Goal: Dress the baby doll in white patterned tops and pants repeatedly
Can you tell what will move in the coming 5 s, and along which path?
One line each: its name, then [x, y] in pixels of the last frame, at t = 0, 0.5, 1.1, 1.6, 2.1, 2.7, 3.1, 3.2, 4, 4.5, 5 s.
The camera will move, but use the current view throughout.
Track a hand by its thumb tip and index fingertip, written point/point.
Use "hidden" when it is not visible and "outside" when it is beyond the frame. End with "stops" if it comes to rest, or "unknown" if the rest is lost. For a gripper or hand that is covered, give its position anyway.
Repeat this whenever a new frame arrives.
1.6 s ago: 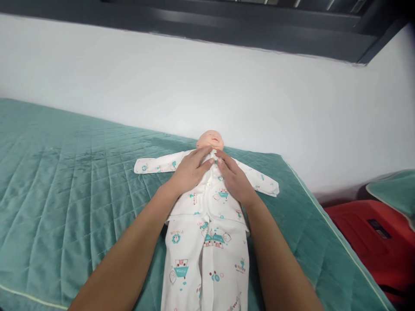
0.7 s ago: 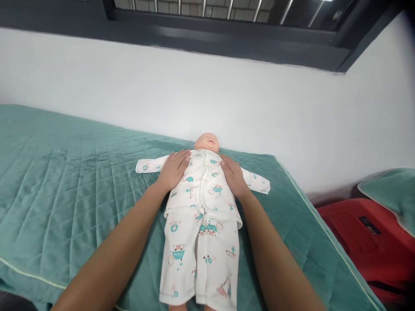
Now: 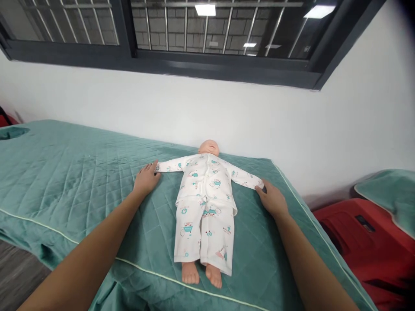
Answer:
left hand: [159, 171]/[157, 160] [152, 169]/[155, 160] stops

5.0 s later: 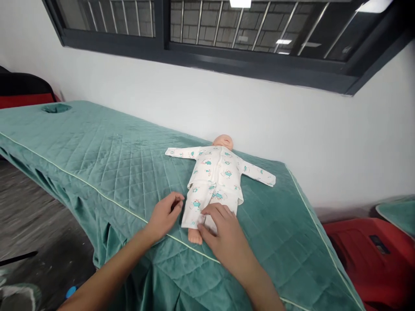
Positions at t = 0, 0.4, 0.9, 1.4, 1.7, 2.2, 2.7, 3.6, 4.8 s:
left hand: [181, 202]/[184, 200] [184, 226]/[187, 223] [177, 229]/[181, 229] [194, 245]/[201, 225] [194, 239]/[199, 229] [201, 235]/[209, 229] [208, 237]/[212, 236] [188, 239]/[194, 224] [196, 241]/[202, 227]
right hand: [204, 222]/[200, 217] [203, 230]/[197, 226] [203, 236]/[197, 235] [213, 244]/[207, 230] [222, 249]/[222, 231] [225, 240]/[221, 237] [228, 246]/[228, 251] [218, 249]/[220, 238] [215, 246]/[218, 229]

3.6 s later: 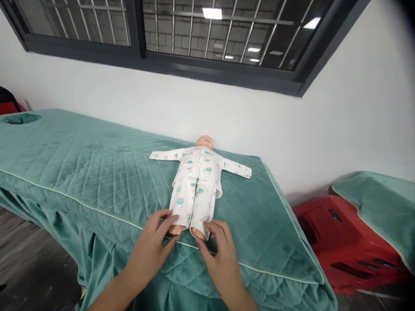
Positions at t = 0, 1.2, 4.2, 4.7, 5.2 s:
left hand: [175, 232]/[179, 217] [181, 232]/[186, 219] [187, 151]/[193, 153] [157, 146]/[163, 146] [160, 150]/[160, 147]
right hand: [201, 235]/[202, 225] [199, 234]/[200, 219] [220, 160]/[215, 161] [240, 162]/[237, 159] [248, 168]/[250, 164]

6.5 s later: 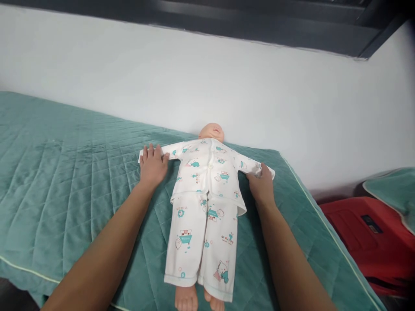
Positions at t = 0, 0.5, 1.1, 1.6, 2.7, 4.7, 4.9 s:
white patterned baby top: [209, 168] [209, 166] [210, 177] [209, 169] [208, 173] stops
white patterned baby pants: [204, 239] [204, 239] [204, 239] [204, 239] [203, 228] stops
left hand: [167, 154]/[161, 146] [169, 154]/[163, 145] [180, 206]/[185, 187] [207, 193]/[208, 194] [180, 233]/[182, 224] unknown
right hand: [248, 174]/[258, 163] [248, 179]/[257, 164] [242, 224]/[241, 198] [223, 188]/[216, 184] [200, 300]/[191, 302] outside/[300, 290] outside/[321, 308]

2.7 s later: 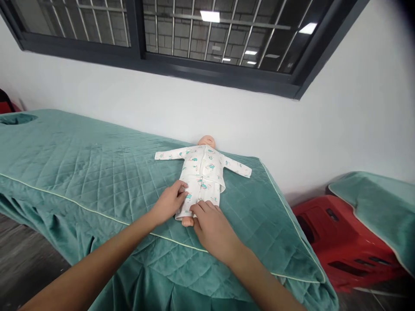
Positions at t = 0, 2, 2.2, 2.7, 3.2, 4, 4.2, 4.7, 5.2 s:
bundle of cream baby clothes: hidden hidden hidden [229, 224] [263, 212] [237, 166] stops
right hand: [197, 218]/[193, 220] [259, 242]/[257, 231] [259, 242]/[260, 227] [210, 209]/[234, 167] [266, 199]/[268, 189] [211, 149]/[210, 146] [210, 149]/[208, 146] stops

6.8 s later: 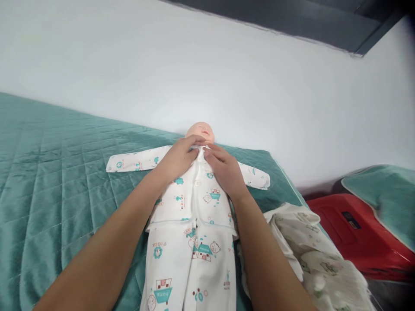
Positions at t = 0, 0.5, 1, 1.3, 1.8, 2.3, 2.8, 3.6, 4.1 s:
white patterned baby top: [196, 184] [196, 184] [196, 182] [197, 183] [197, 183] [195, 189] [196, 189] [193, 197] [195, 171]
left hand: [197, 149]/[209, 142] [197, 148]/[204, 141] [201, 145]/[204, 145] [205, 148]/[204, 148] [205, 145]/[207, 149] [199, 161]/[202, 163] [204, 160]/[194, 162] [199, 182]/[197, 185] [134, 147]/[136, 156]
right hand: [208, 151]/[202, 151] [207, 151]/[201, 141] [205, 145]/[204, 145] [209, 145]/[206, 146] unknown

